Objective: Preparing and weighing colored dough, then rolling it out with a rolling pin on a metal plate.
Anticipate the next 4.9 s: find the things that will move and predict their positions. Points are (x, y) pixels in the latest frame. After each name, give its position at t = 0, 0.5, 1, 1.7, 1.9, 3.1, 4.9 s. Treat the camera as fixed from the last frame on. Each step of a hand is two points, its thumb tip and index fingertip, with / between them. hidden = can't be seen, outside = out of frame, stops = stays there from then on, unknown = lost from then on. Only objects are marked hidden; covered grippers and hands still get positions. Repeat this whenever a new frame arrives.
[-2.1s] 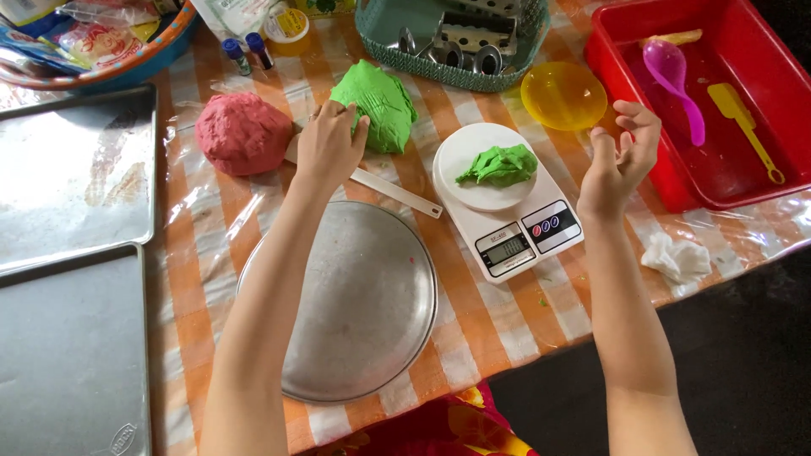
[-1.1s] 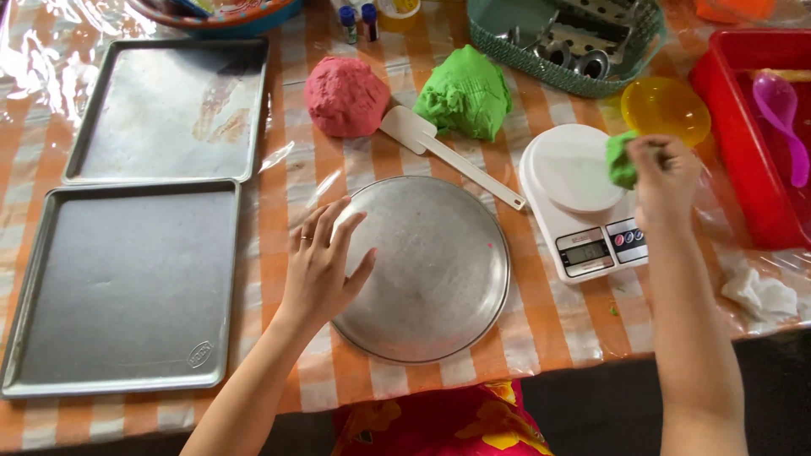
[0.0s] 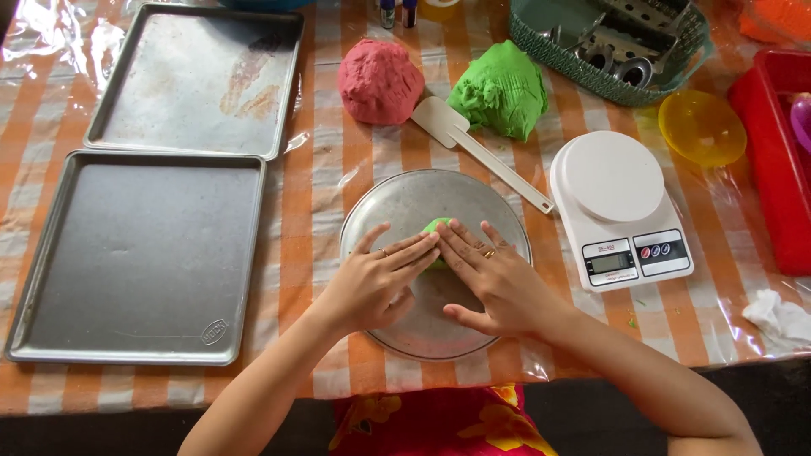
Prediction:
small piece of green dough: (437, 241) (445, 247) (442, 252) (442, 252) (442, 252) (442, 252) (449, 252)
steel rolling pin: hidden hidden hidden outside outside (454, 240) outside
left hand: (404, 289)/(438, 254) (412, 284)/(441, 267) (405, 258)/(426, 247) (399, 247)/(415, 246) (391, 244)/(406, 243) (383, 255)/(379, 237) (451, 280)/(463, 238)
right hand: (442, 311)/(434, 243) (601, 221)/(583, 187) outside/(794, 205) outside outside (514, 253)/(522, 245) outside

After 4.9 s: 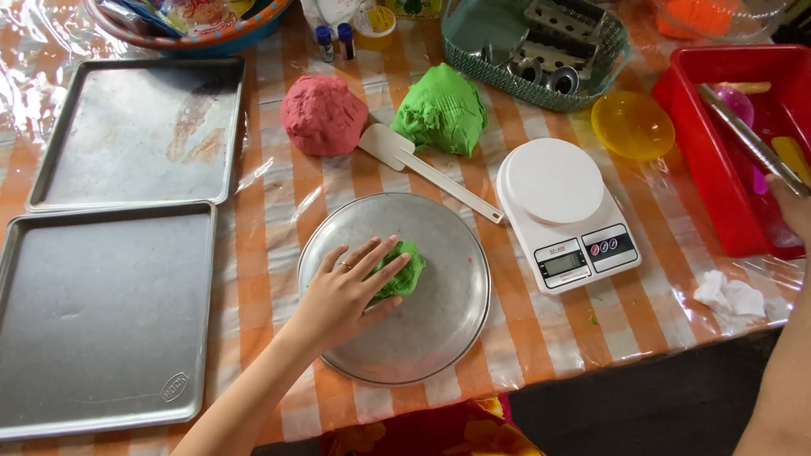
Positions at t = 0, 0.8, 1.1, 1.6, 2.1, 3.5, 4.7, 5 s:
small piece of green dough: (398, 271) (395, 270) (400, 266) (391, 269) (405, 251) (425, 235) (392, 282) (437, 264)
round metal plate: (394, 288) (394, 288) (394, 288) (394, 288) (405, 272) (406, 284) (409, 282) (400, 285)
left hand: (401, 299)/(408, 255) (404, 299)/(398, 243) (411, 292)/(403, 243) (397, 288)/(387, 244) (388, 333)/(356, 229) (385, 346)/(357, 235) (349, 299)/(356, 234) (382, 346)/(355, 233)

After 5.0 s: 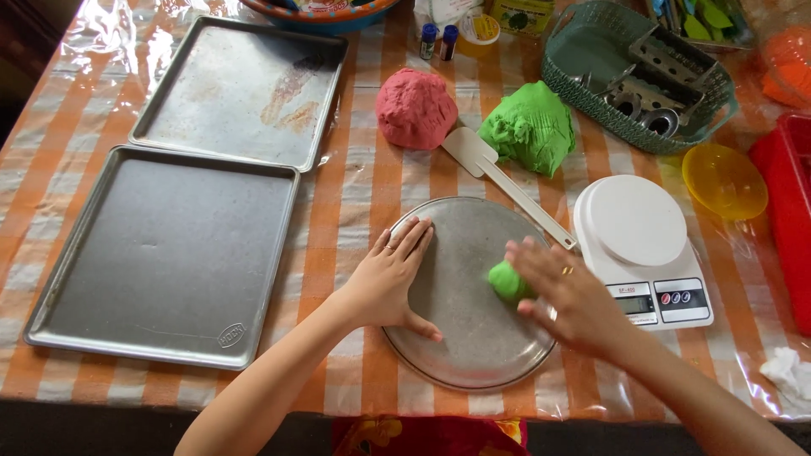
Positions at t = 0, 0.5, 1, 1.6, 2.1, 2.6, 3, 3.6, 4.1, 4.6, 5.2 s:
small piece of green dough: (509, 280) (469, 272) (501, 246) (509, 275) (470, 292) (488, 238) (487, 297) (464, 289) (488, 306) (466, 259) (505, 288)
left hand: (440, 348)/(430, 232) (418, 338)/(426, 236) (441, 349)/(430, 233) (438, 349)/(428, 233) (417, 332)/(421, 237) (441, 349)/(428, 232) (436, 345)/(428, 228) (401, 291)/(428, 231) (436, 349)/(428, 233) (438, 347)/(428, 232) (439, 343)/(428, 229)
right hand: (519, 312)/(505, 263) (410, 324)/(408, 268) (483, 220)/(476, 212) (519, 305)/(505, 261) (430, 374)/(423, 320) (485, 218)/(463, 204) (473, 373)/(464, 335) (434, 396)/(425, 327) (465, 337)/(471, 274) (428, 214)/(450, 173) (507, 299)/(495, 258)

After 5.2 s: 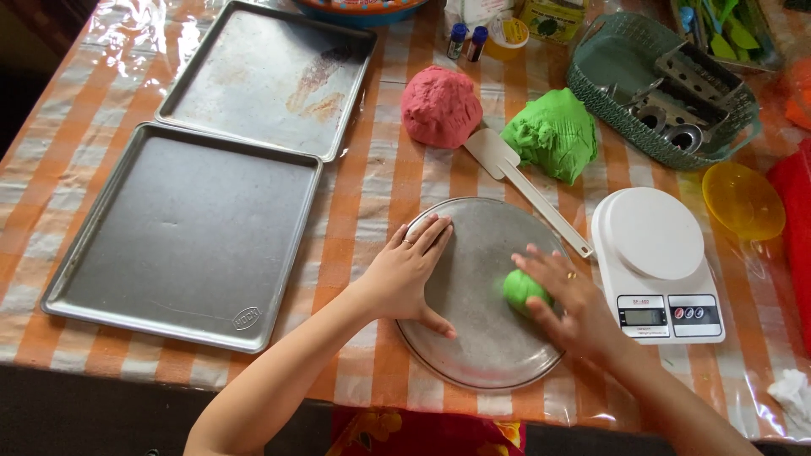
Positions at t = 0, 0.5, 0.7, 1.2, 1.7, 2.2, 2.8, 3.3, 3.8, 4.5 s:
small piece of green dough: (525, 290) (479, 296) (502, 313) (465, 254) (513, 285) (503, 277) stops
left hand: (453, 340)/(449, 227) (421, 294)/(448, 232) (450, 340)/(447, 226) (452, 343)/(450, 230) (451, 345)/(446, 230) (450, 348)/(448, 230) (447, 251)/(455, 212) (431, 229)/(449, 207) (432, 231)/(447, 209) (437, 158)/(517, 142)
right hand: (527, 301)/(516, 260) (446, 310)/(439, 286) (506, 359)/(479, 344) (433, 253)/(446, 224) (516, 314)/(500, 301) (584, 262)/(588, 213) (726, 221)/(723, 202) (733, 221)/(725, 207) (778, 216)/(762, 192) (604, 289)/(540, 249)

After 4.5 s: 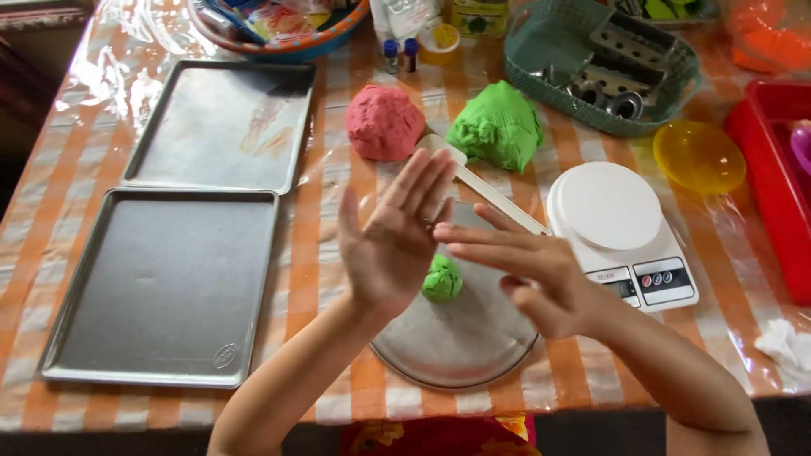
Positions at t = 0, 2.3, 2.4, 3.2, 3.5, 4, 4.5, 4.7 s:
small piece of green dough: (441, 279) (441, 279) (440, 278) (429, 273) (458, 293) (437, 305) (450, 275) (426, 304)
round metal plate: (454, 296) (454, 296) (454, 296) (454, 296) (474, 304) stops
left hand: (351, 182)/(429, 153) (410, 234)/(433, 179) (410, 224)/(445, 180) (444, 262)/(459, 225) (414, 303)/(427, 249) (399, 318)/(417, 244) (429, 349)/(423, 240) (406, 307)/(422, 244)
right hand: (507, 280)/(450, 251) (440, 433)/(424, 293) (423, 431)/(413, 315) (419, 305)/(404, 289) (456, 322)/(440, 297) (433, 340)/(412, 316) (442, 261)/(439, 241) (423, 322)/(409, 296)

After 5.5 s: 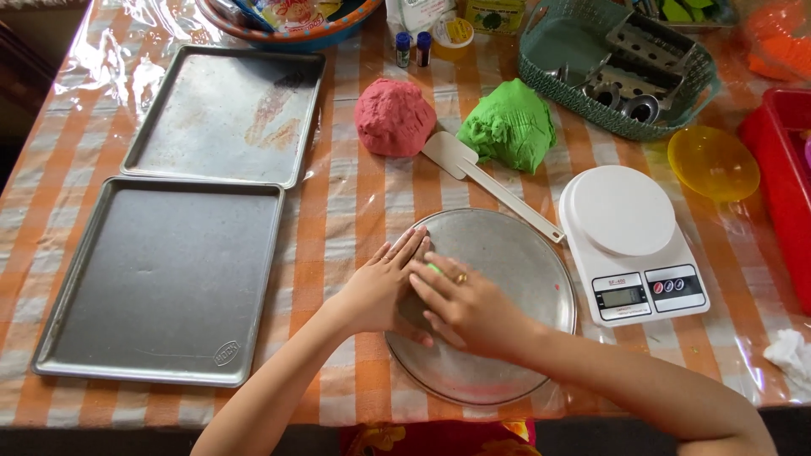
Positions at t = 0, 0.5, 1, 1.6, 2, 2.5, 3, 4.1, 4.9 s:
small piece of green dough: (435, 271) (480, 262) (465, 309) (450, 286) (495, 276) (468, 305) (472, 263) (463, 298) (444, 340)
left hand: (432, 354)/(427, 246) (434, 357)/(427, 243) (432, 352)/(428, 241) (427, 351)/(424, 245) (432, 356)/(426, 243) (412, 320)/(426, 241) (433, 356)/(426, 243) (401, 315)/(425, 241) (418, 342)/(420, 247)
right hand: (426, 313)/(413, 283) (502, 258)/(495, 247) (480, 351)/(457, 345) (434, 331)/(427, 319) (506, 297)/(505, 270) (457, 357)/(448, 343) (468, 246)/(452, 242) (446, 363)/(437, 346) (449, 367)/(435, 357)

